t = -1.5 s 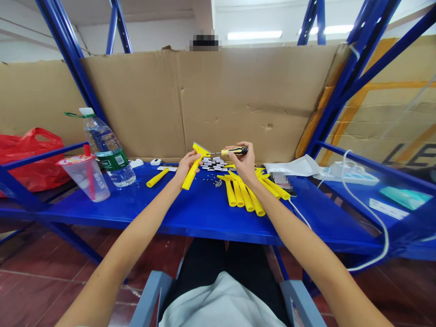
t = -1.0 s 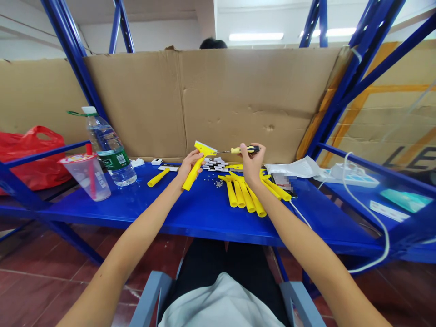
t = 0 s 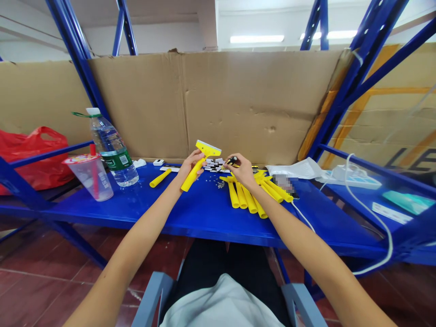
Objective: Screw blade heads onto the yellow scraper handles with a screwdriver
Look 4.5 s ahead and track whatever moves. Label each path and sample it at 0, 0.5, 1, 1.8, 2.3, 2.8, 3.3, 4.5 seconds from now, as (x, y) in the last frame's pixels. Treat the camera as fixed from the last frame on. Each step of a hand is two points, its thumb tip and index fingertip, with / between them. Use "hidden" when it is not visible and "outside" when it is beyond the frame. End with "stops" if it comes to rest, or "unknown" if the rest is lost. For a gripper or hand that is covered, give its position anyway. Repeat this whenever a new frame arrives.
yellow scraper with blade head: (196, 169) (197, 168) (196, 171) (203, 175) stops
black and yellow screwdriver: (232, 162) (233, 162) (237, 153) stops
left hand: (204, 155)/(201, 151) (205, 155)/(202, 150) (204, 160)/(200, 158) (211, 165)/(213, 163) (210, 165)/(213, 162) (211, 164)/(212, 162) (213, 165)/(212, 163) (215, 164)/(210, 162)
right hand: (222, 163)/(228, 160) (223, 162)/(228, 159) (233, 151)/(238, 149) (230, 153)/(235, 149) (229, 154)/(235, 149) (230, 153)/(235, 149) (230, 152)/(236, 148) (231, 153)/(241, 147)

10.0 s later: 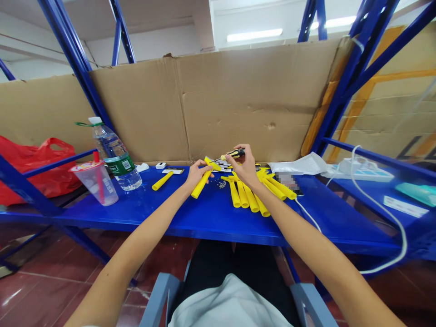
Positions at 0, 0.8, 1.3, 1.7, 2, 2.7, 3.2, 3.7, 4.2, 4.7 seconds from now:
yellow scraper with blade head: (204, 179) (204, 180) (204, 180) (205, 180) (205, 181) (204, 181) (204, 181) (205, 181) (204, 176) (200, 166)
black and yellow screwdriver: (232, 154) (232, 154) (232, 154) (234, 153) (233, 154) (232, 154) (232, 154) (233, 153) (235, 152) (246, 148)
left hand: (215, 167)/(207, 165) (216, 169)/(208, 166) (215, 167)/(208, 165) (216, 167)/(208, 165) (216, 168)/(208, 166) (216, 168)/(208, 166) (217, 168)/(208, 166) (217, 168)/(208, 166) (214, 165)/(206, 162) (203, 156)/(197, 151)
right hand: (226, 156)/(235, 150) (228, 157)/(234, 146) (228, 157)/(235, 146) (230, 156)/(238, 144) (228, 156)/(236, 147) (228, 156)/(235, 149) (227, 156)/(236, 149) (228, 156)/(236, 149) (230, 152)/(240, 146) (242, 146)/(249, 142)

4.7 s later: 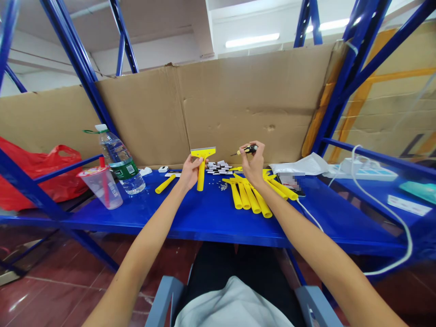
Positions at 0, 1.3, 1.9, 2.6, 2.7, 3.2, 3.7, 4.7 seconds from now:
black and yellow screwdriver: (246, 150) (223, 159) (241, 160) (235, 164) (235, 166) (231, 178) (233, 170) (228, 169)
black and white packaging card: hidden hidden (224, 158) (227, 170) (228, 172) (227, 182) (227, 175) (222, 183)
left hand: (205, 159)/(199, 155) (203, 162)/(200, 162) (202, 162)/(203, 161) (202, 160)/(203, 160) (202, 160)/(202, 160) (203, 160)/(203, 158) (202, 159)/(203, 157) (188, 155)/(189, 150)
right hand: (242, 149)/(249, 144) (222, 164)/(222, 161) (233, 159)/(233, 156) (226, 165)/(231, 165) (225, 167)/(231, 169) (226, 184)/(228, 177) (222, 176)/(226, 172) (220, 174)/(219, 172)

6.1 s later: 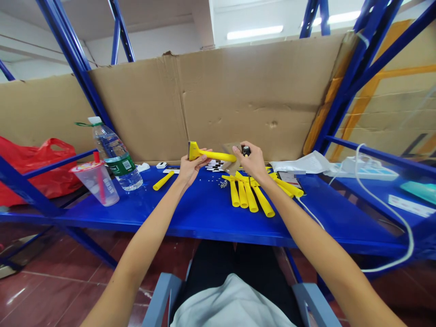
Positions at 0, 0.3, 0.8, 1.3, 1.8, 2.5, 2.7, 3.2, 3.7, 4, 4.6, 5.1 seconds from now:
yellow scraper with blade head: (210, 154) (207, 151) (207, 153) (200, 152) (209, 162) (223, 146) (222, 150) (212, 168) (218, 168) (220, 160) (217, 163) (211, 163)
black and yellow screwdriver: (245, 153) (244, 156) (246, 168) (240, 178) (240, 186) (235, 179) (235, 180) (229, 178) (230, 173) (231, 169) hidden hidden
black and white packaging card: (232, 159) (232, 159) (231, 158) (221, 159) (213, 162) (221, 151) (218, 155) (208, 147) (208, 145) (206, 144) (209, 146) (203, 144)
left hand: (207, 154)/(201, 143) (200, 150)/(197, 143) (199, 149)/(198, 144) (198, 147)/(200, 147) (207, 151)/(208, 152) (213, 163)/(217, 158) (215, 161)/(213, 160) (204, 149)/(204, 150) (205, 151)/(207, 151) (212, 155)/(210, 155) (207, 155)/(210, 150) (200, 148)/(202, 150)
right hand: (232, 146)/(239, 153) (231, 147)/(235, 155) (235, 140)/(233, 158) (219, 166)/(221, 175) (213, 167)/(214, 174) (215, 166)/(215, 165) (214, 170)/(215, 168) (208, 180)/(215, 180) (213, 170)/(211, 151) (218, 170)/(214, 146) (219, 171)/(212, 150) (212, 174)/(212, 154)

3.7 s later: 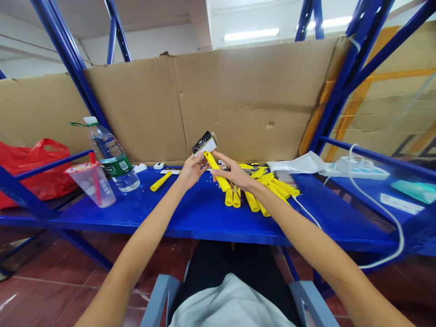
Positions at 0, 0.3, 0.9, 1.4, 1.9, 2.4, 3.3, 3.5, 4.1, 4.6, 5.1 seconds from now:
yellow scraper with blade head: (215, 168) (217, 161) (214, 164) (208, 163) (180, 171) (163, 178) (165, 182) stops
black and white packaging card: (205, 145) (203, 145) (206, 147) (200, 145) (189, 159) (180, 171) stops
yellow scraper handle: (229, 195) (229, 195) (229, 195) (229, 195) (229, 195) (229, 195) (234, 191) (231, 191) (226, 186) (219, 163) (203, 150)
left hand: (203, 152)/(204, 151) (209, 156)/(207, 156) (205, 155)/(207, 151) (197, 149)/(199, 151) (185, 158)/(183, 158) (179, 173)/(172, 165) (231, 191)/(226, 188) (228, 191)/(226, 187) (223, 189)/(222, 179) (216, 174)/(217, 165) (209, 163)/(208, 153)
right hand: (210, 171)/(208, 152) (216, 171)/(211, 147) (217, 172)/(209, 151) (209, 174)/(209, 154) (226, 171)/(227, 167) (225, 181)/(231, 175) (238, 179)/(235, 176) (240, 180)/(235, 176) (231, 177)/(238, 173) (245, 169)/(244, 166) (247, 168)/(245, 165)

